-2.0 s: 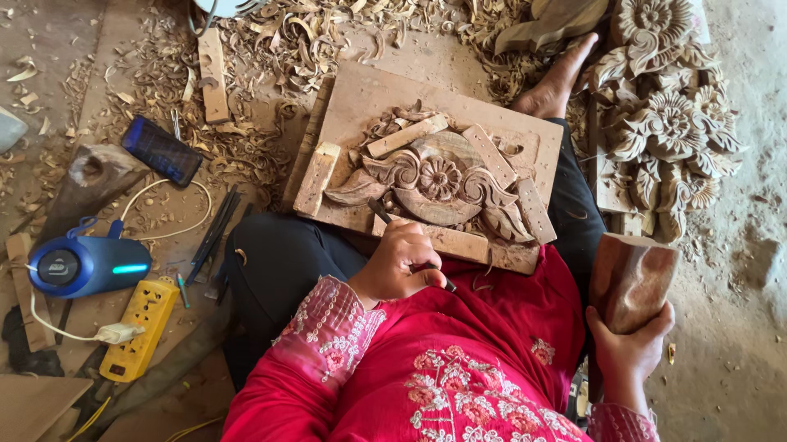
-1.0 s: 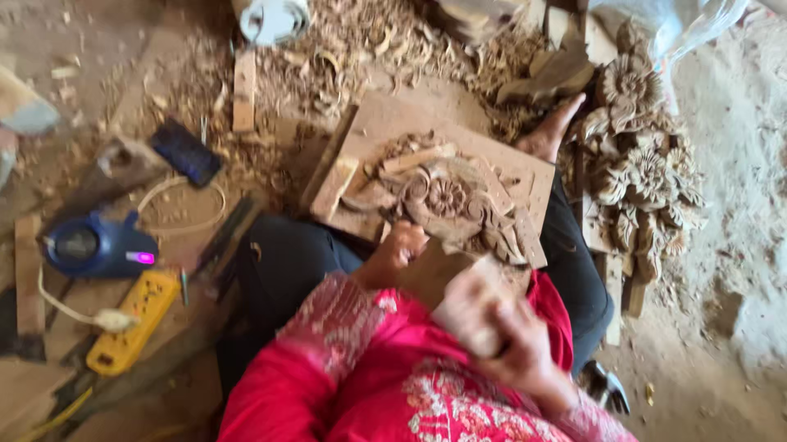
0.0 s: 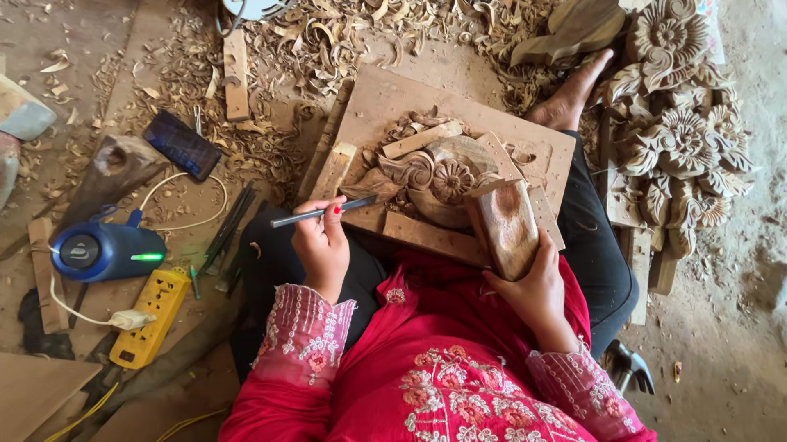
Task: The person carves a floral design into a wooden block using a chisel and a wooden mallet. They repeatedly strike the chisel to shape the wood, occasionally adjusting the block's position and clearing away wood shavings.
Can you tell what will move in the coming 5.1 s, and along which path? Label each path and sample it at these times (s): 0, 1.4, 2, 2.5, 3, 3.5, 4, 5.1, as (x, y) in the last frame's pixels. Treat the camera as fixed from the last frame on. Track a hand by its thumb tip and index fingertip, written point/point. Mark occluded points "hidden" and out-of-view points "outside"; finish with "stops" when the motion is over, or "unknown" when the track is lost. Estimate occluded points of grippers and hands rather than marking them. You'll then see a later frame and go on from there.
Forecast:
thin metal chisel: (323, 211) hidden hidden hidden (407, 296) (338, 234) (358, 248) (394, 250)
wooden mallet: (505, 230) (324, 175) (317, 163) (395, 165) (447, 176) (541, 217) (529, 225) (416, 325)
left hand: (335, 206)/(327, 202) (348, 207)/(336, 188) (362, 221)/(361, 218) (349, 209)/(346, 189) (403, 281)/(410, 278) (358, 227)/(353, 223) (367, 230)/(361, 228) (392, 235)/(392, 227)
right hand: (487, 274)/(543, 230) (331, 198)/(255, 192) (367, 205)/(382, 129) (422, 228)/(480, 143) (462, 214)/(512, 156) (530, 266)/(591, 211) (520, 274)/(575, 220) (450, 365)/(444, 326)

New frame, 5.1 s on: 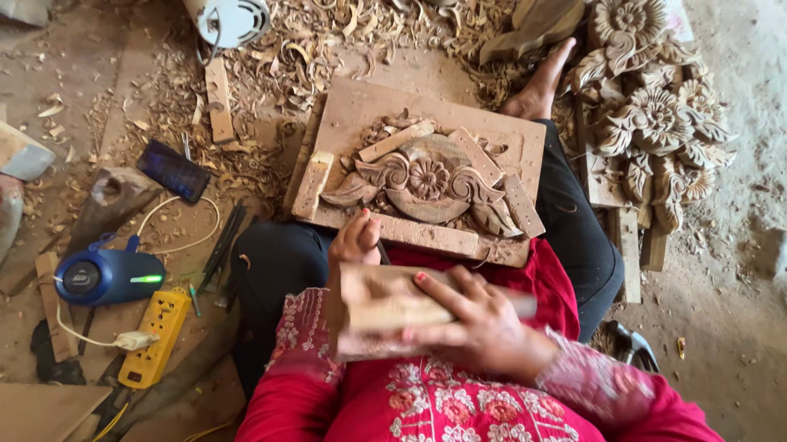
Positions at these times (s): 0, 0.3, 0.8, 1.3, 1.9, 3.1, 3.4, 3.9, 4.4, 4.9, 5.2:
thin metal chisel: (379, 246) (354, 244) (310, 242) (319, 244) (334, 250) (345, 244) (401, 172) (273, 209) (276, 200) (297, 200) (304, 196)
wooden mallet: (400, 313) (385, 292) (483, 258) (466, 275) (357, 394) (464, 214) (467, 216) (469, 217) (466, 217) (431, 154) (250, 131)
left hand: (376, 232)/(374, 223) (364, 224)/(357, 214) (324, 224)/(317, 224) (336, 224)/(329, 222) (340, 225)/(338, 227) (351, 224)/(347, 223) (380, 186)/(386, 175) (294, 200)/(289, 201) (300, 193)/(296, 196) (318, 195)/(314, 196) (320, 192)/(321, 193)
right hand: (437, 350)/(424, 310) (430, 333)/(407, 298) (487, 308)/(513, 251) (479, 326)/(498, 269) (383, 337)/(341, 317) (473, 267)/(495, 196) (475, 268)/(498, 195) (471, 272)/(504, 199) (471, 268)/(502, 199) (437, 218)/(491, 138) (321, 134)/(261, 90)

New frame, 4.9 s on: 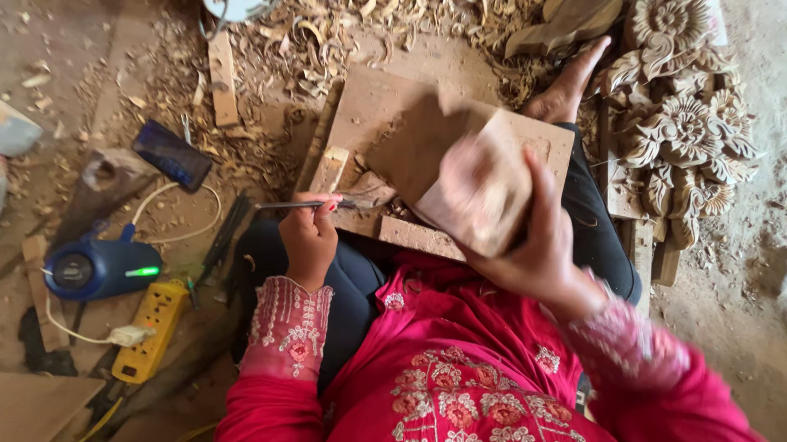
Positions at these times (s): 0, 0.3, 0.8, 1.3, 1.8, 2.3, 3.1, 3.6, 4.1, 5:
thin metal chisel: (307, 204) (314, 199) (313, 201) (316, 215) (302, 255) (297, 241) (294, 233) (303, 225) (296, 247) (321, 254)
wooden mallet: (461, 172) (268, 140) (272, 118) (401, 160) (473, 183) (472, 184) (473, 185) (373, 131) (359, 178) (491, 259)
left hand: (329, 199)/(326, 200) (331, 195)/(332, 195) (331, 201)/(333, 202) (335, 211)/(332, 209) (323, 232)/(321, 230) (325, 228)/(321, 226) (317, 224)/(312, 222) (325, 216)/(322, 213) (317, 234)/(311, 231) (338, 241)/(335, 230)
right hand: (462, 239)/(530, 161) (345, 144)/(285, 97) (343, 173)/(292, 108) (444, 203)/(434, 133) (484, 241)/(498, 162) (483, 240)/(498, 160) (483, 243)/(500, 164) (401, 215)/(447, 108) (404, 212)/(402, 138) (501, 312)/(535, 240)

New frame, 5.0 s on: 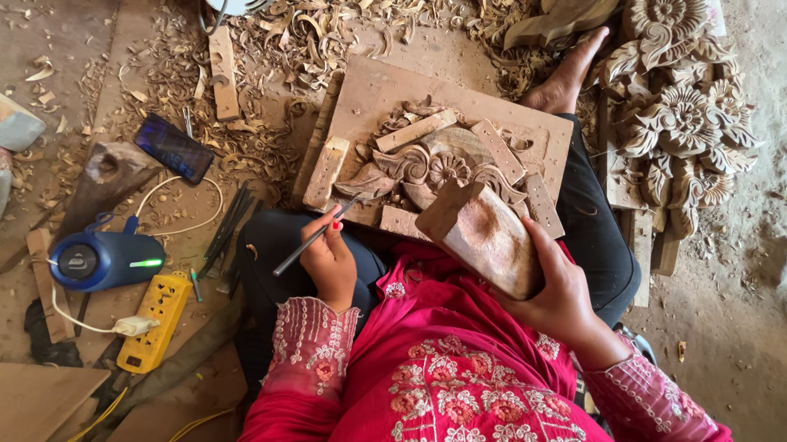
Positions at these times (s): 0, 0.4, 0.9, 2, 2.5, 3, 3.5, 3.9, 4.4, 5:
thin metal chisel: (316, 236) (337, 250) (344, 252) (284, 253) (288, 216) (301, 208) hidden hidden hidden (335, 236)
wooden mallet: (484, 239) (452, 277) (397, 399) (487, 218) (492, 216) (462, 194) (321, 175) (332, 181) (312, 209) (363, 153)
left hand: (333, 223)/(330, 212) (348, 226)/(345, 219) (354, 226)/(351, 222) (312, 220)/(306, 220) (315, 207)/(309, 206) (326, 201)/(323, 202) (328, 204)/(323, 198) (331, 215)/(323, 208) (323, 209)/(312, 197) (349, 231)/(346, 233)
right hand: (493, 292)/(528, 219) (476, 326)/(501, 247) (442, 427)/(419, 380) (494, 270)/(512, 208) (494, 267)/(521, 205) (477, 258)/(504, 182) (384, 252)/(450, 104) (393, 253)/(445, 109) (371, 195)/(323, 169) (412, 186)/(409, 126)

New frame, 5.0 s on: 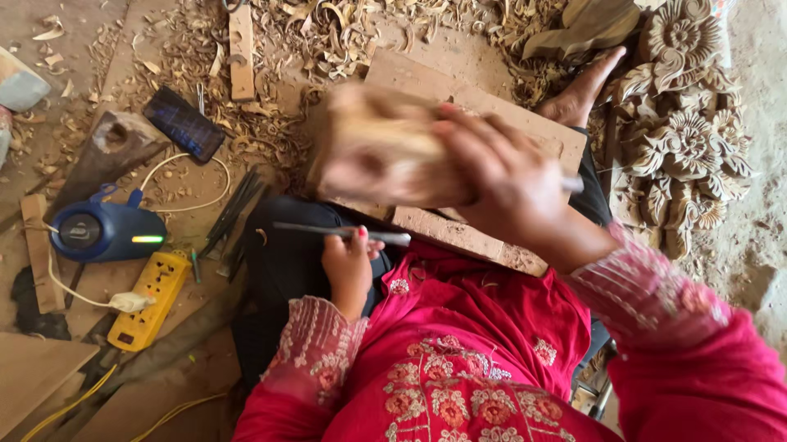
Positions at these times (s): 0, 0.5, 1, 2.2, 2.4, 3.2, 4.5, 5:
thin metal chisel: (342, 232) (369, 193) (334, 207) (363, 227) (356, 231) (384, 187) (325, 144) (331, 140)
wooden mallet: (393, 150) (530, 197) (526, 203) (363, 296) (351, 352) (528, 228) (472, 170) (472, 171)
left hand: (357, 228)/(353, 231) (378, 189)/(368, 194) (359, 206)/(354, 202) (381, 215)/(372, 216) (370, 212)/(364, 208) (385, 201)/(370, 203) (358, 155)/(349, 152) (359, 151)/(348, 149)
right hand: (437, 187)/(445, 126) (530, 247)/(571, 184) (516, 254)/(569, 198) (426, 347)/(365, 315) (400, 351)/(347, 332) (521, 283)/(567, 214) (476, 217)/(508, 148) (476, 218)/(508, 150)

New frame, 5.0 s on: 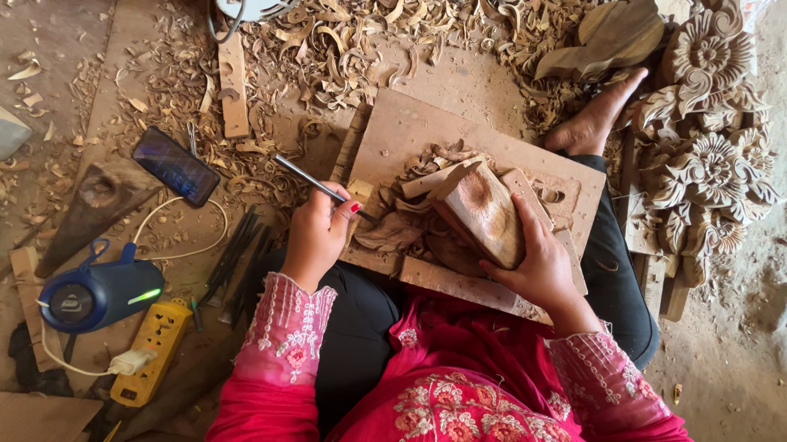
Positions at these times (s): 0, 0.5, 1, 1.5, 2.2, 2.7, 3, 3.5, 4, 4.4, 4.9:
thin metal chisel: (326, 189) (327, 187) (338, 190) (346, 190) (350, 293) (371, 292) (370, 289) (370, 288) (371, 279) (365, 284) (315, 268)
wooden mallet: (480, 215) (465, 209) (283, 34) (451, 191) (479, 222) (481, 224) (481, 224) (481, 225) (452, 286) (380, 439) (349, 381)
left hand: (356, 201)/(345, 196) (352, 196)/(346, 193) (359, 200)/(349, 196) (360, 197)/(352, 189) (368, 267)/(353, 271) (385, 273)/(372, 280) (386, 268)/(372, 275) (381, 269)/(372, 273) (378, 268)/(372, 269) (380, 261)/(367, 268) (343, 242)/(338, 242)
right hand: (483, 265)/(519, 194) (474, 256)/(512, 187) (356, 121)/outside (470, 248)/(494, 165) (485, 269)/(521, 204) (485, 270)/(522, 210) (484, 269)/(521, 209) (485, 270)/(523, 210) (475, 335)/(495, 280) outside (401, 405)/(335, 400)

